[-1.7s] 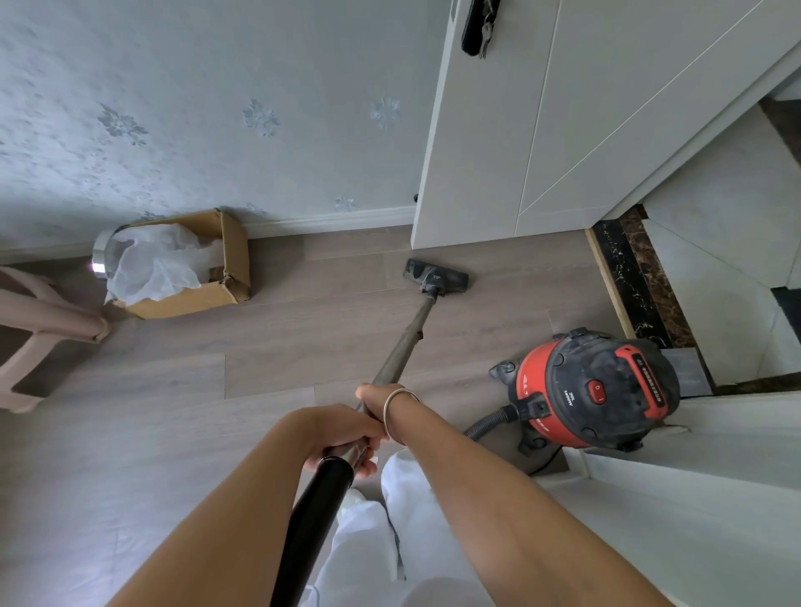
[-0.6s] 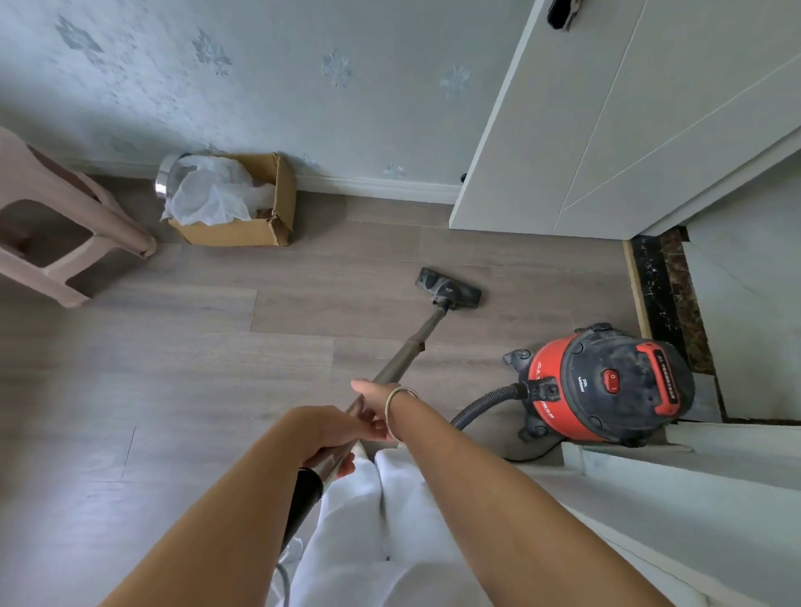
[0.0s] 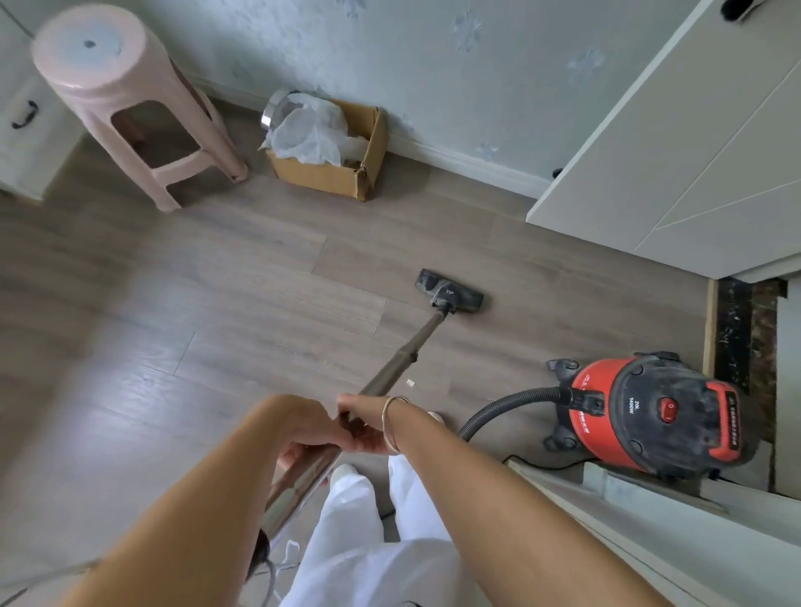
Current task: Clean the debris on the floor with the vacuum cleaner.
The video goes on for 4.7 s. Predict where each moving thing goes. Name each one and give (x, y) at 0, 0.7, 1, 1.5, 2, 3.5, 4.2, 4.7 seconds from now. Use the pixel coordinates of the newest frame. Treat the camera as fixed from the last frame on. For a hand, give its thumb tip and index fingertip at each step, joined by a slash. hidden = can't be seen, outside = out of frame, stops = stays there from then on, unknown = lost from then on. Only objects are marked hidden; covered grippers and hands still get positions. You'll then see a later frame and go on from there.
vacuum wand with floor head and black hose: (388, 375) (267, 484) (271, 515) outside outside (335, 510) (432, 366) (408, 343)
left hand: (352, 456)/(332, 455) (228, 599)/(228, 591) outside outside outside (321, 602)/(315, 596) (431, 447)/(414, 442) (385, 414)/(373, 408)
right hand: (340, 412)/(340, 423) (236, 539)/(224, 555) (222, 586)/(222, 604) outside outside (301, 541)/(304, 562) (402, 395)/(412, 407) (372, 370)/(373, 385)

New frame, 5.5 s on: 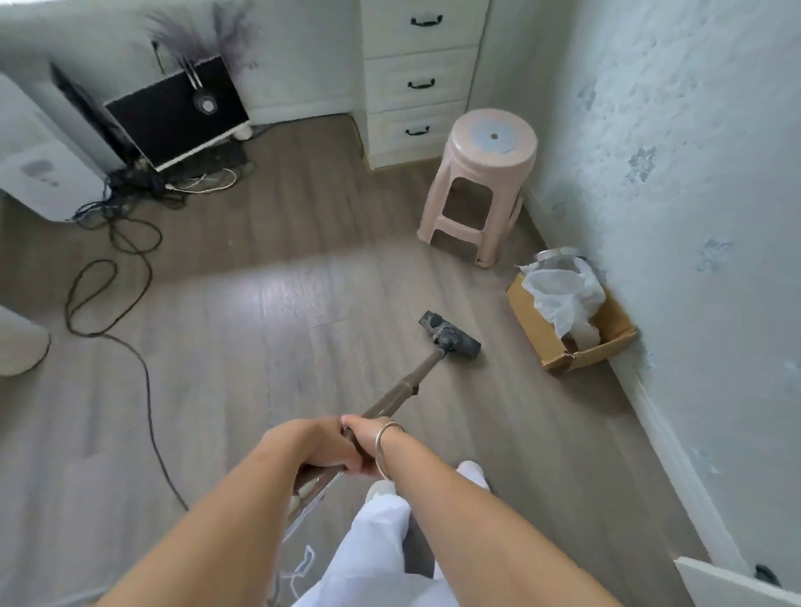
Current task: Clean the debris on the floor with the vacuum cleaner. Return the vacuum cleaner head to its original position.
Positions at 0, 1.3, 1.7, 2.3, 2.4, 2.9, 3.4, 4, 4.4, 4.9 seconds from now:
vacuum wand with floor head and black hose: (387, 404) outside outside outside outside outside hidden hidden hidden hidden
left hand: (349, 476)/(348, 463) outside outside outside outside unknown
right hand: (337, 426)/(339, 439) outside outside outside outside outside outside outside unknown

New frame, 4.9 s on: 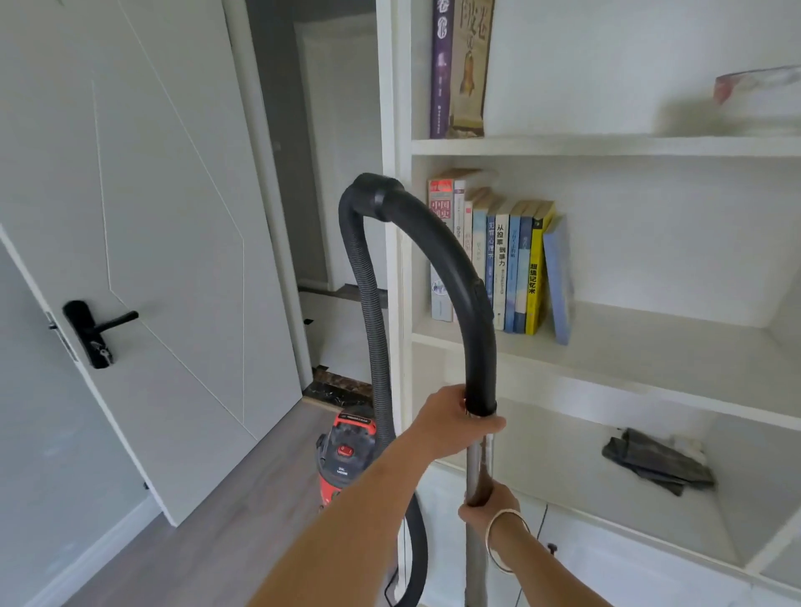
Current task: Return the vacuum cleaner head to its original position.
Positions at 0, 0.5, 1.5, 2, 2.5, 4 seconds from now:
vacuum wand with floor head and black hose: (478, 482) (488, 463) (486, 489) (502, 485) (492, 475) (504, 491)
left hand: (505, 421)/(490, 407) (548, 418)/(525, 387) (535, 418)/(495, 392) (553, 415)/(517, 384) (541, 370)/(507, 353) (524, 415)/(500, 395)
right hand: (465, 512)/(464, 496) (499, 486)/(515, 485) (493, 442)/(500, 450) (513, 434)/(515, 444) (500, 435)/(507, 433) (497, 434)/(517, 421)

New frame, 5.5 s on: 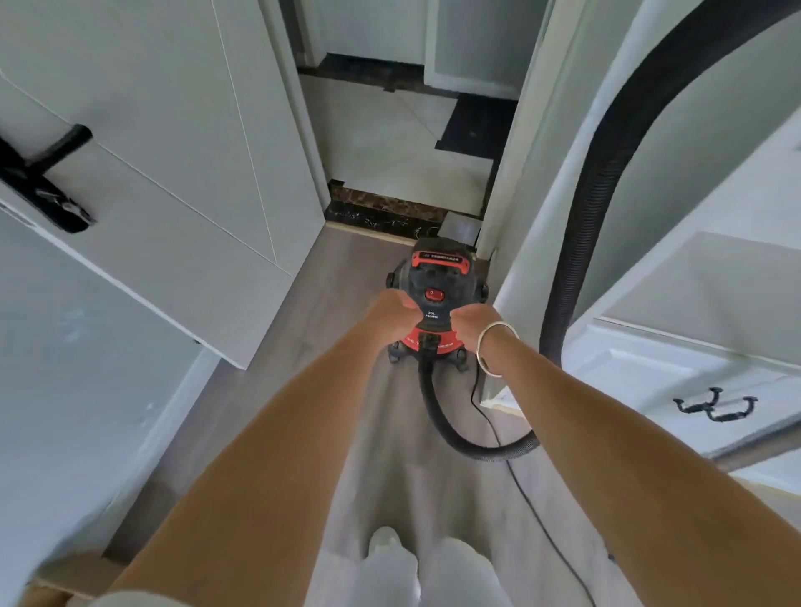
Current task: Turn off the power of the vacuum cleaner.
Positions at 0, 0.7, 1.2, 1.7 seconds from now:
left hand: (412, 315)/(418, 322) (417, 272)/(424, 278) (420, 308)/(428, 288) (420, 284)/(422, 289)
right hand: (460, 321)/(457, 319) (446, 287)/(441, 284) (420, 309)/(434, 291) (432, 292)/(430, 293)

